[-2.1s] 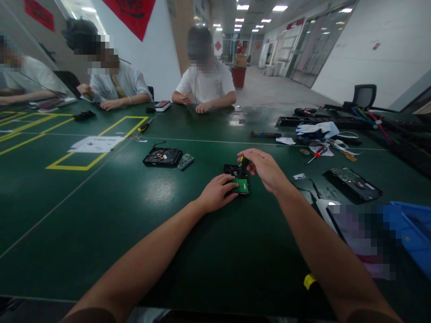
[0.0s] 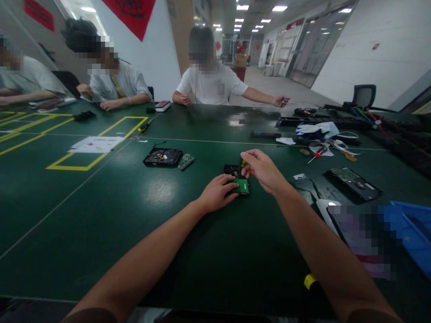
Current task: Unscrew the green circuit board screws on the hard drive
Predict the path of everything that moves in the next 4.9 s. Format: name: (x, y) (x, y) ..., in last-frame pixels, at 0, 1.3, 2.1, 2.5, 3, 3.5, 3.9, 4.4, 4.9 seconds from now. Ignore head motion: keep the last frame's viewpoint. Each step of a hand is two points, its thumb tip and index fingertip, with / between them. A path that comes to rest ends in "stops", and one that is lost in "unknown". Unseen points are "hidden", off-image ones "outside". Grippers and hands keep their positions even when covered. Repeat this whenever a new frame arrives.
yellow and black screwdriver: (242, 166) (243, 165) (243, 166) (244, 166) (244, 166) (240, 168) (243, 164) (248, 157) (240, 161)
right hand: (241, 154)/(243, 156) (245, 153)/(240, 155) (245, 153)/(241, 157) (245, 153)/(243, 155) (245, 154)/(243, 156) (241, 157)/(236, 159) (245, 152)/(243, 151) (242, 158)/(246, 151) (244, 162)/(236, 152)

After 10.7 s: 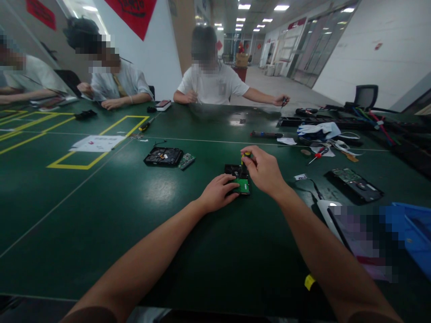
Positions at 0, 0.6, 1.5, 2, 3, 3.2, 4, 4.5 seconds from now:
right hand: (244, 158)/(241, 153) (243, 157)/(241, 155) (244, 156)/(241, 152) (244, 157)/(239, 155) (246, 161)/(240, 153) (247, 165)/(242, 154) (245, 171)/(250, 154) (243, 173)/(250, 155)

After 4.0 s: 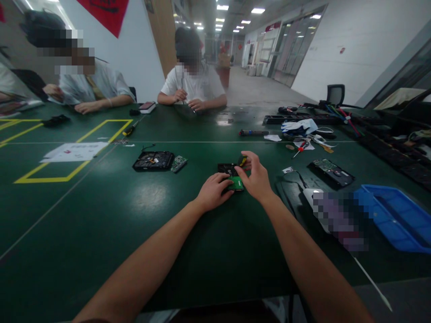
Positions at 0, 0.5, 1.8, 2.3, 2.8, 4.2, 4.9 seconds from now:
left hand: (232, 192)/(233, 183) (232, 193)/(233, 183) (231, 192)/(233, 183) (231, 192)/(233, 183) (232, 192)/(233, 183) (218, 172)/(220, 165) (213, 166)/(220, 164)
right hand: (238, 169)/(242, 152) (237, 171)/(242, 153) (239, 170)/(245, 151) (240, 168)/(246, 152) (241, 159)/(236, 150) stops

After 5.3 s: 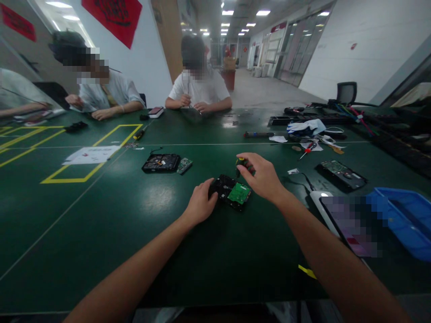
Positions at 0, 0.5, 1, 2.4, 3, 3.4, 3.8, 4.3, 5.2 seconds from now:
left hand: (215, 193)/(215, 178) (223, 206)/(227, 173) (234, 205)/(227, 177) (243, 164)/(251, 153) (246, 168)/(247, 159) (246, 166)/(248, 155) (240, 162)/(245, 151) (246, 166)/(249, 157) (245, 166)/(251, 154)
right hand: (240, 167)/(236, 158) (243, 173)/(239, 164) (246, 169)/(243, 158) (244, 202)/(241, 190) (242, 203)/(239, 191) (242, 207)/(239, 191) (244, 202)/(238, 192) stops

